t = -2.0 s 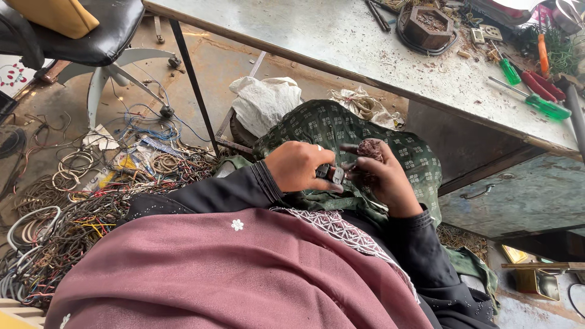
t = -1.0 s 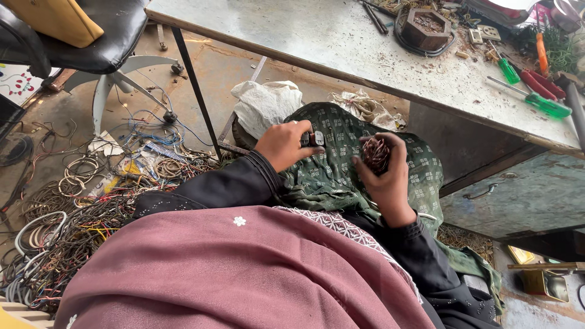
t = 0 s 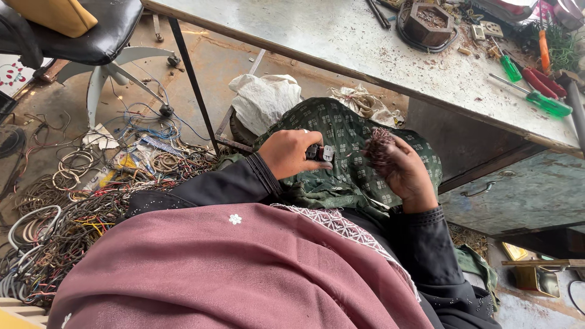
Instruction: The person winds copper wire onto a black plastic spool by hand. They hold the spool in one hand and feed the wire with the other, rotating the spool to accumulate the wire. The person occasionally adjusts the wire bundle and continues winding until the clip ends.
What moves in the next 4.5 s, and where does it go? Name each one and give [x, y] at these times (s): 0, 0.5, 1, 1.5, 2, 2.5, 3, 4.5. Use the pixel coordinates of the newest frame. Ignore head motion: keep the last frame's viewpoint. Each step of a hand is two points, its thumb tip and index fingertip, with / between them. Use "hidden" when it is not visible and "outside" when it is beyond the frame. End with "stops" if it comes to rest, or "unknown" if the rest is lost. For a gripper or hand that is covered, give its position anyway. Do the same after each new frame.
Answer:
black plastic spool with metal core: [320, 154] [323, 158] [330, 175] [300, 121] [309, 129] [321, 160] [303, 129] [320, 133]
copper wire bundle: [380, 152] [365, 158] [374, 148] [373, 156] [392, 145] [406, 142] [361, 167] [390, 152]
left hand: [329, 168]/[315, 145] [332, 172]/[319, 150] [335, 187]/[327, 165] [310, 114]/[302, 113] [324, 130]/[314, 122] [328, 175]/[318, 155] [315, 143]/[297, 127] [332, 144]/[319, 133]
right hand: [390, 146]/[377, 134] [361, 159]/[360, 144] [357, 150]/[373, 131] [358, 160]/[371, 135] [382, 146]/[393, 128] [391, 139]/[410, 123] [344, 178]/[357, 146] [407, 140]/[384, 130]

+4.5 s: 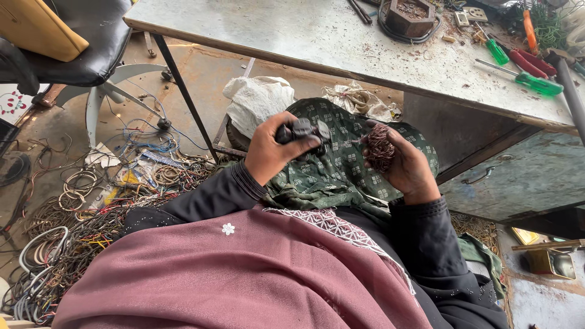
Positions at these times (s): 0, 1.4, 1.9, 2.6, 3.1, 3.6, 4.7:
black plastic spool with metal core: [304, 135] [306, 149] [310, 159] [307, 145] [298, 138] [306, 146] [301, 157]
copper wire bundle: [378, 148] [365, 141] [346, 166] [373, 127] [343, 171] [319, 174] [345, 173]
left hand: [317, 145]/[304, 135] [318, 162]/[303, 141] [319, 173]/[306, 152] [319, 158]/[301, 139] [311, 153]/[294, 133] [315, 158]/[301, 135] [317, 154]/[304, 144]
right hand: [394, 135]/[371, 127] [354, 149]/[367, 128] [344, 175]/[355, 161] [378, 133]/[379, 118] [342, 180]/[338, 157] [321, 191]/[322, 145] [347, 197]/[333, 153]

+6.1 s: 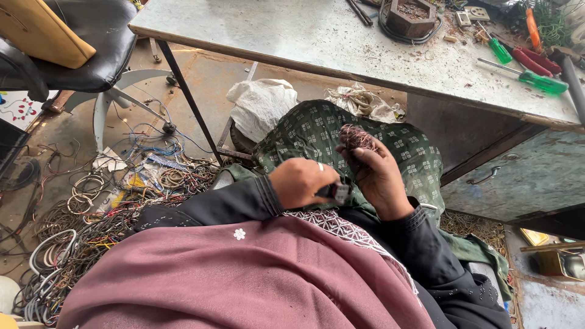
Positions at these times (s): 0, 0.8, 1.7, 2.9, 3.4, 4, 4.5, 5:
black plastic spool with metal core: [335, 191] [293, 123] [307, 147] [319, 157] [291, 142] [310, 167] [304, 142] [307, 140]
copper wire bundle: [356, 142] [342, 168] [347, 184] [348, 173] [350, 180] stops
left hand: [332, 203]/[333, 180] [297, 118]/[290, 116] [313, 138]/[303, 137] [315, 166]/[314, 151] [298, 124]/[293, 132] [321, 177]/[310, 160] [319, 143]/[301, 133] [320, 147]/[303, 132]
right hand: [358, 150]/[350, 130] [344, 184]/[341, 156] [332, 163]/[330, 166] [345, 155]/[341, 154] [362, 145]/[356, 148] [341, 172]/[336, 164] [345, 161]/[340, 156] [338, 164]/[340, 157]

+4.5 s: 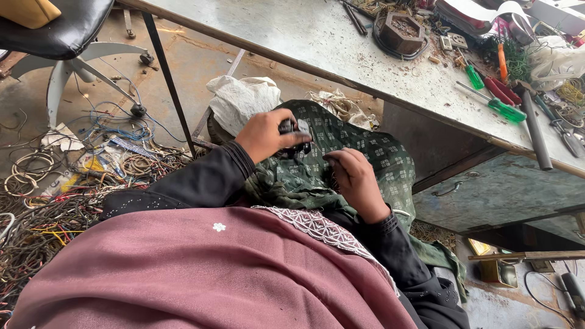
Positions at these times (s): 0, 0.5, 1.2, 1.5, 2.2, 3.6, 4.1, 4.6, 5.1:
black plastic spool with metal core: [294, 139] [298, 137] [287, 147] [280, 118] [302, 153] [302, 146] [299, 145] [279, 141] [279, 129]
left hand: [309, 141]/[291, 129] [311, 146]/[294, 128] [297, 136]/[291, 140] [297, 131]/[277, 118] [314, 158]/[298, 143] [315, 147]/[297, 133] [312, 138]/[292, 128] [289, 125]/[284, 133] [292, 125]/[271, 122]
right hand: [333, 162]/[329, 156] [326, 163]/[328, 157] [337, 154]/[335, 151] [343, 155]/[343, 152] [322, 169]/[323, 141] [320, 168]/[321, 163] [323, 166]/[323, 160] [337, 159]/[335, 156] [349, 154]/[352, 151]

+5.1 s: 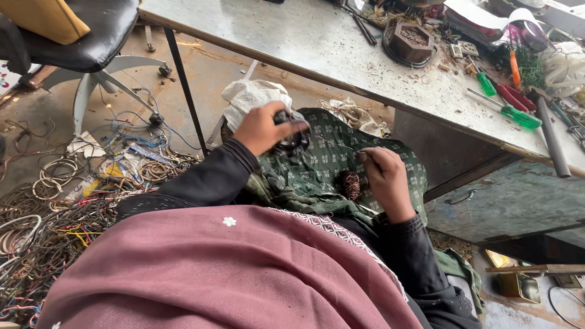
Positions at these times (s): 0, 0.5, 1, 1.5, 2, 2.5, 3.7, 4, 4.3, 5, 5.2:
black plastic spool with metal core: [292, 132] [305, 145] [306, 166] [286, 133] [302, 153] [304, 155] [309, 158] [288, 127] [296, 141] [305, 167] [297, 139]
left hand: [304, 127]/[283, 124] [318, 150]/[300, 136] [318, 173]/[304, 159] [294, 113]/[291, 123] [316, 156]/[296, 145] [318, 160]/[299, 146] [317, 165]/[303, 150] [301, 118]/[282, 118] [309, 143]/[289, 133] [321, 174]/[307, 155] [311, 140]/[291, 127]
right hand: [361, 155]/[364, 152] [337, 168]/[336, 144] [345, 160]/[341, 155] [351, 157]/[347, 150] [339, 173]/[334, 146] [327, 171]/[328, 154] [362, 149]/[360, 144] [362, 151]/[361, 146] [361, 160]/[355, 140] [341, 166]/[336, 156] [339, 171]/[332, 159]

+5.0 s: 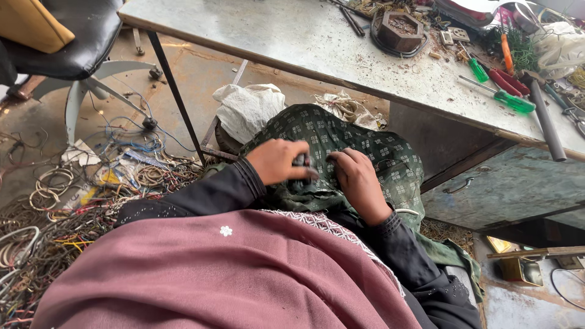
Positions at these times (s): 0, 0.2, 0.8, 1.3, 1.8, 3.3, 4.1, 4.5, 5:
black plastic spool with metal core: [301, 168] [291, 141] [291, 142] [290, 149] [299, 165] [293, 147] [307, 157] [307, 163] [292, 146]
left hand: [317, 175]/[303, 156] [305, 141]/[286, 129] [305, 147]/[286, 140] [303, 143]/[285, 137] [314, 166]/[300, 156] [303, 139]/[286, 136] [313, 148]/[303, 148] [318, 157]/[305, 153] [304, 136]/[288, 136]
right hand: [337, 166]/[332, 156] [335, 170]/[328, 159] [346, 160]/[341, 155] [360, 156]/[352, 133] [339, 163]/[333, 153] [333, 167]/[328, 139] [337, 162]/[330, 137] [338, 166]/[332, 156] [332, 167]/[328, 159]

